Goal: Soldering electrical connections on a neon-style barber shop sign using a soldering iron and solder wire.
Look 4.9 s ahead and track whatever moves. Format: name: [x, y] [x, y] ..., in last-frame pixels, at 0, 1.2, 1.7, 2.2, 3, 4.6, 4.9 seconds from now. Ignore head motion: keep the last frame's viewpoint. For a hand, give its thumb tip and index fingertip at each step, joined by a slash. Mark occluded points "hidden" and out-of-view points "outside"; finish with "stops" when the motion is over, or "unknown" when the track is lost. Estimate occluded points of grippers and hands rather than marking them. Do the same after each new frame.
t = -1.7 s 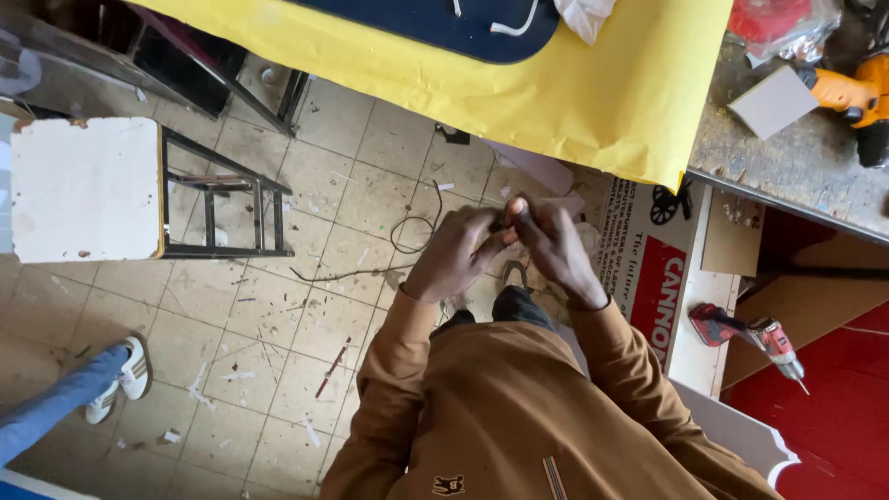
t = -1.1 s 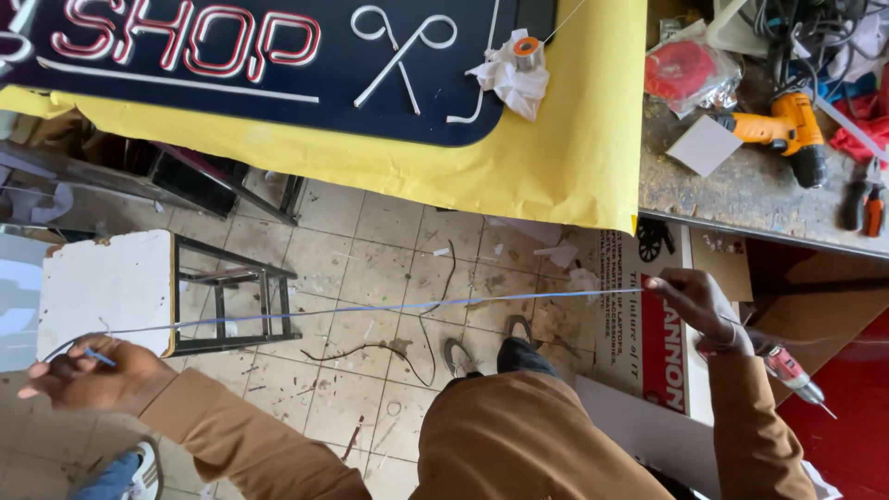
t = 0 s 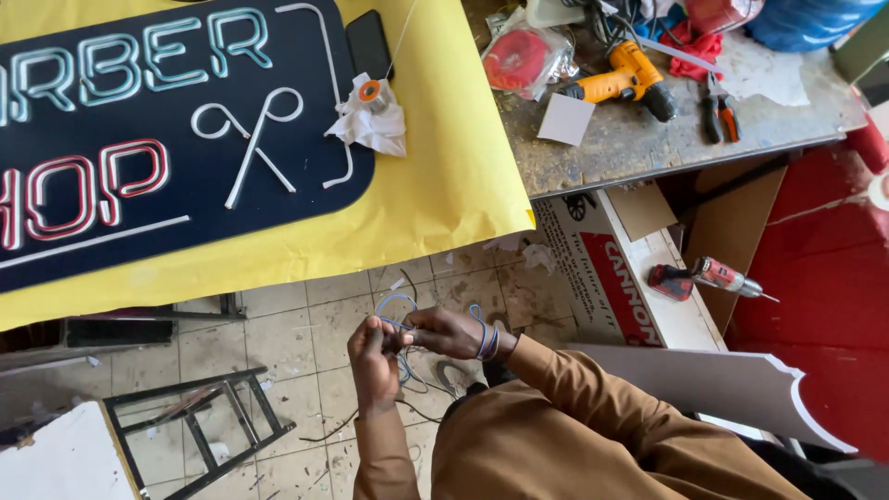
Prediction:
thin blue electrical wire: [399, 326] [407, 275] [386, 288] [272, 203] [508, 91] [501, 109] [501, 109]
left hand: [373, 317]/[390, 333] [361, 290]/[378, 278] [325, 272]/[350, 278] [146, 170]/[181, 161] [473, 84]/[457, 67] [178, 134]/[236, 121] [153, 106]/[179, 93]
right hand: [403, 333]/[409, 346] [432, 287]/[425, 296] [370, 278]/[361, 273] [403, 221]/[382, 213] [509, 121]/[501, 128] [53, 149]/[62, 129] [193, 96]/[195, 76]

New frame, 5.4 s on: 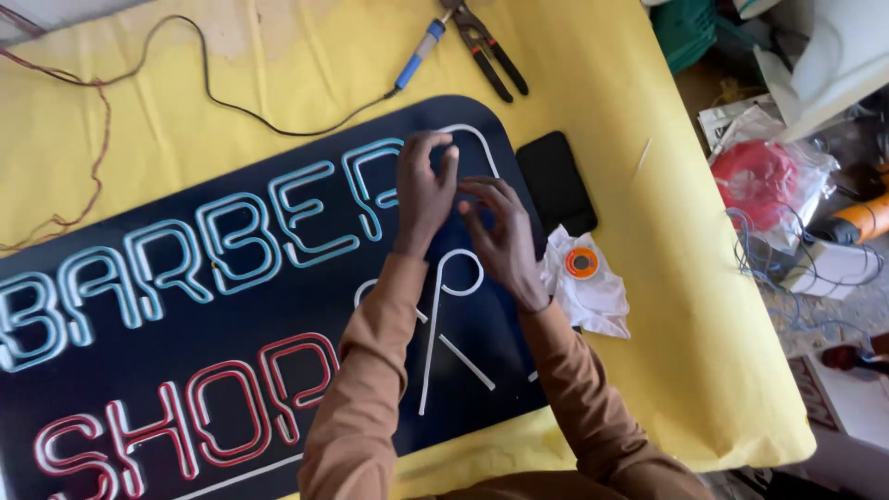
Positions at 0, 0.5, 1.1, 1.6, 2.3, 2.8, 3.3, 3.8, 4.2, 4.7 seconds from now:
soldering iron with blue and cream handle: [432, 35] [411, 20] [385, 107] [379, 99] [278, 140] [448, 246] [471, 230] [326, 211] [274, 203] [245, 166]
orange spool of solder wire: [581, 262] [581, 262] [581, 262] [581, 262] [581, 262] [581, 262] [552, 270] [188, 354] [144, 331] [131, 332]
left hand: [453, 150]/[450, 140] [398, 49]/[390, 42] [361, 163]/[361, 146] outside [201, 281]/[209, 278] [484, 284]/[471, 270] [510, 292]/[506, 268] [203, 364]/[171, 335] [164, 329]/[132, 299] [189, 270]/[181, 273]
right hand: [463, 202]/[463, 183] [465, 133]/[460, 128] [377, 170]/[344, 128] [342, 32]/[366, 80] [315, 139]/[295, 151] [485, 269]/[464, 249] [512, 260]/[489, 234] [357, 231]/[340, 210] [286, 211]/[277, 200] [251, 139]/[241, 159]

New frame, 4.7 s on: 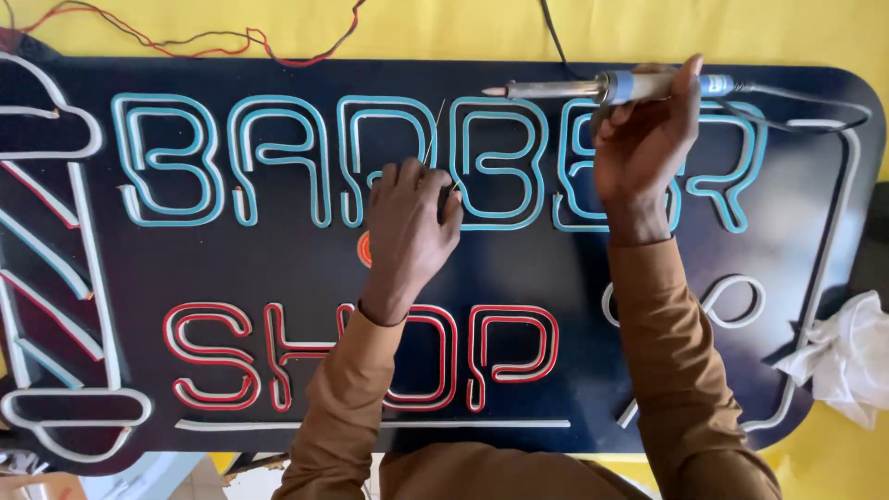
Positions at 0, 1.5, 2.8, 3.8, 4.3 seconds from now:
soldering iron with blue and cream handle: [614, 87] [583, 70] [589, 64] [599, 69] [599, 70]
right hand: [699, 68]/[637, 81] [659, 44]/[606, 54] [660, 42]/[611, 62] [658, 52]/[617, 77] [660, 56]/[615, 87]

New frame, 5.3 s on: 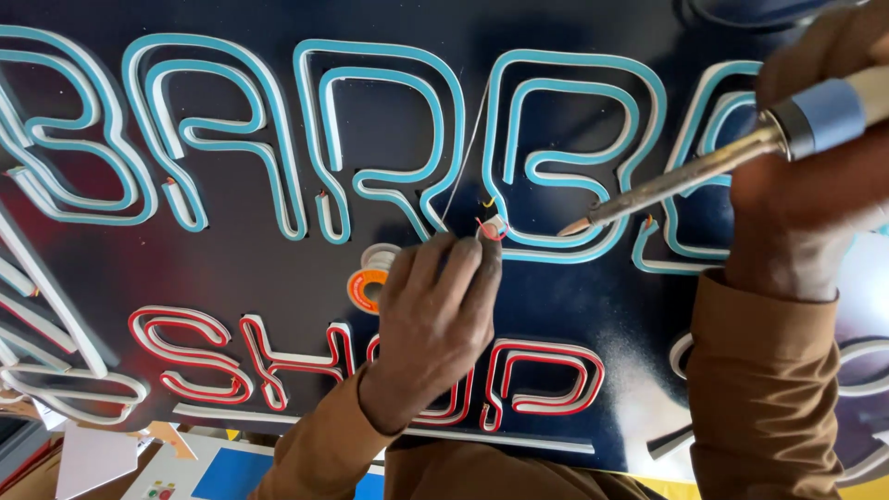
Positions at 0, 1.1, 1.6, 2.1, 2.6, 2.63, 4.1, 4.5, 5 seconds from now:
soldering iron with blue and cream handle: [808, 122] [785, 87] [784, 73] [783, 79] [788, 72] [790, 67] [760, 106] [704, 143] [699, 142]
left hand: [478, 253]/[491, 238] [477, 236]/[469, 202] [476, 204]/[461, 154] [480, 244]/[469, 219] [484, 238]/[487, 238] [484, 237]/[488, 238] [493, 228]/[494, 229] stops
right hand: outside/[853, 66] outside/[851, 28] outside/[877, 20] outside/[864, 27] outside/[868, 18] outside/[865, 15] [880, 16]/[820, 34] [836, 41]/[783, 66] [824, 43]/[780, 75]

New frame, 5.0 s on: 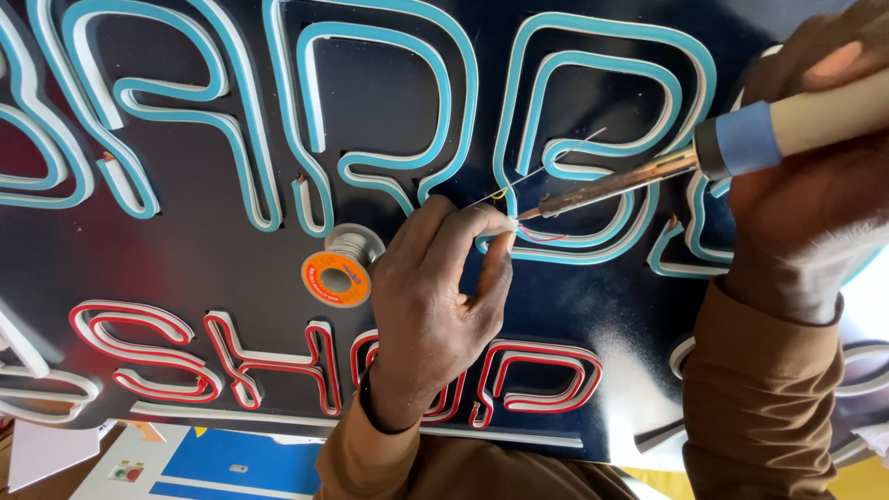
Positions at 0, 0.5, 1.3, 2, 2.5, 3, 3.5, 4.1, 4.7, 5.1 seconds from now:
soldering iron with blue and cream handle: [736, 142] [738, 142] [734, 142] [738, 143] [744, 139] [803, 127] [829, 121] [836, 124] [812, 131] [809, 132]
right hand: outside/[841, 70] outside/[838, 84] [877, 47]/[829, 102] [866, 53]/[829, 119] [856, 53]/[827, 129] [867, 73]/[824, 137] outside/[859, 119] outside/[868, 122] outside/[865, 132] outside/[865, 130]

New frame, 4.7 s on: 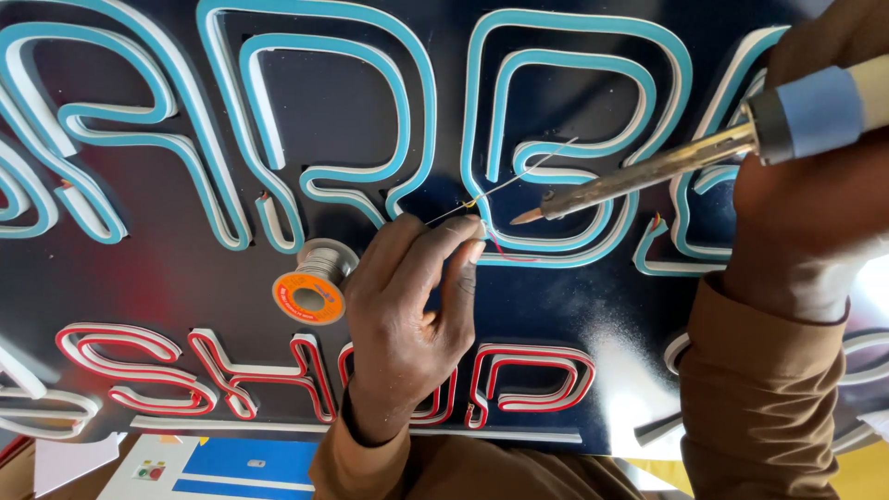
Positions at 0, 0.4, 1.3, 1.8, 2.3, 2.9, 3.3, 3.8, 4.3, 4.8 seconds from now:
soldering iron with blue and cream handle: [803, 117] [799, 118] [867, 70] [859, 81] [784, 111] [767, 116] [747, 116] [741, 113] stops
left hand: [469, 238]/[477, 224] [475, 234]/[479, 226] [466, 237]/[471, 214] [454, 222]/[460, 212] [470, 214]/[477, 215] [473, 213]/[478, 221] [456, 216]/[471, 219] [455, 215]/[464, 224] stops
right hand: outside/[861, 115] outside/[861, 114] outside outside/[888, 109] outside/[873, 113] outside/[848, 49] outside/[842, 45] outside/[818, 47] [862, 103]/[807, 54] [819, 95]/[794, 50]

